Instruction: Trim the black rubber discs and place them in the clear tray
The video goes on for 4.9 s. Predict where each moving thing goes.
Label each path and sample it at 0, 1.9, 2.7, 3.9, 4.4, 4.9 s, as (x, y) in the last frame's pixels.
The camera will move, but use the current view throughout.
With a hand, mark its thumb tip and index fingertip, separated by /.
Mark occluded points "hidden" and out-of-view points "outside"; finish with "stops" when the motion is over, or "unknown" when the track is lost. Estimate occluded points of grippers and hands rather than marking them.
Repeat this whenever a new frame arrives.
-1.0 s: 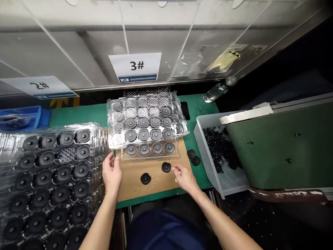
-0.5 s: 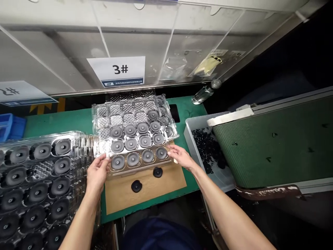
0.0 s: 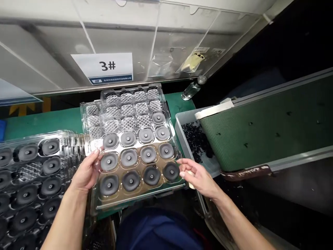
clear plastic tray of black rubber discs: (137, 139) (142, 171) (142, 165) (137, 160) (138, 174) (160, 203)
small cream-colored trimming tool: (191, 182) outside outside outside outside outside
right hand: (179, 172)/(177, 164) outside/(229, 238) outside/(226, 231) (215, 223)/(206, 210) outside/(222, 249) outside

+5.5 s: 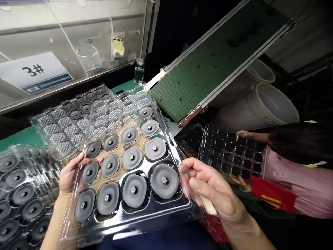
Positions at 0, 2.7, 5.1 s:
left hand: (86, 156)/(96, 146) (80, 161)/(88, 145) (81, 158)/(88, 147)

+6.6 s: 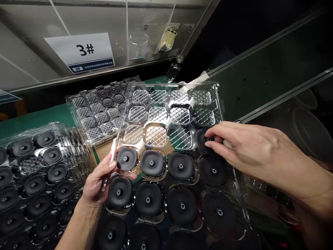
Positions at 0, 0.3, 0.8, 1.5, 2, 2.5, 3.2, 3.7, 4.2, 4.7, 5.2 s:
clear plastic tray of black rubber discs: (168, 160) (165, 158) (159, 152) (152, 148) (146, 143) (149, 143) (148, 140) (149, 139) (150, 140) (149, 140) (148, 139)
small cream-colored trimming tool: (228, 144) (223, 142) (232, 148) (253, 148) (235, 187) (235, 184) (228, 167) (229, 167) (230, 169) (229, 169) (233, 173)
left hand: (117, 163)/(124, 148) (115, 162)/(122, 146) (113, 158)/(119, 145) (110, 156)/(116, 142) (108, 154)/(113, 141) unknown
right hand: (211, 140)/(212, 141) (207, 139)/(207, 139) (211, 143)/(206, 138) (223, 140)/(220, 140) (211, 159)/(203, 162) (210, 157)/(205, 161) (207, 143)/(208, 156) (209, 142)/(210, 156) (209, 145)/(211, 158) (210, 145)/(212, 158) (212, 146)/(212, 159)

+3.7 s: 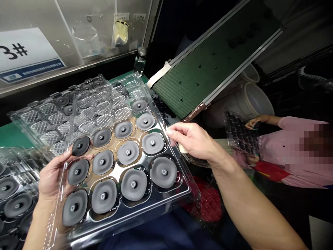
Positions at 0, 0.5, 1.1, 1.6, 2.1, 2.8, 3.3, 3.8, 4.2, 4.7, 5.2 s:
clear plastic tray of black rubber discs: (114, 141) (115, 142) (115, 142) (111, 141) (115, 142) (118, 143) (116, 146) (114, 149) (115, 146) stops
small cream-colored trimming tool: (183, 148) (185, 150) (184, 150) (186, 152) (193, 157) (199, 160) (200, 166) (196, 164) (188, 156) stops
left hand: (74, 156)/(89, 147) (70, 156)/(88, 150) (73, 155)/(88, 148) (68, 157)/(82, 148) (69, 159)/(81, 146) (70, 156)/(79, 144) unknown
right hand: (164, 131)/(171, 143) (165, 133)/(172, 144) (167, 133)/(173, 144) (167, 134)/(172, 145) (172, 138)/(177, 147) (180, 141)/(184, 152) (177, 144)/(183, 154) (174, 144)/(181, 154) (170, 139)/(179, 151) stops

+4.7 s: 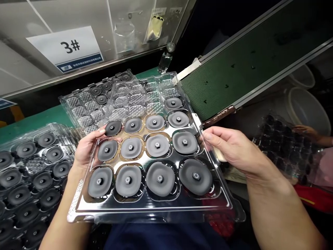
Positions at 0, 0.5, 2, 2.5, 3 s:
small cream-colored trimming tool: (221, 155) (223, 155) (229, 153) (212, 150) (220, 156)
left hand: (106, 132)/(111, 128) (107, 133)/(114, 129) (112, 131)/(117, 124) (108, 131)/(111, 122) (108, 133)/(113, 124)
right hand: (201, 133)/(205, 147) (203, 132)/(209, 148) (206, 131)/(210, 145) (198, 133)/(197, 138) (203, 136)/(201, 140)

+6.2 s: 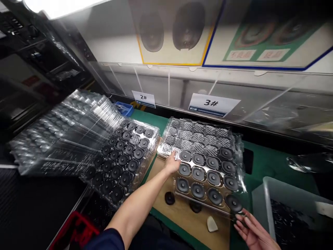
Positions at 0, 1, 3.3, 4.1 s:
clear plastic tray of black rubber discs: (207, 164) (218, 157) stops
left hand: (182, 156)/(180, 153) (156, 201)/(158, 198) outside unknown
right hand: (243, 217)/(241, 208) (202, 221)/(204, 223) unknown

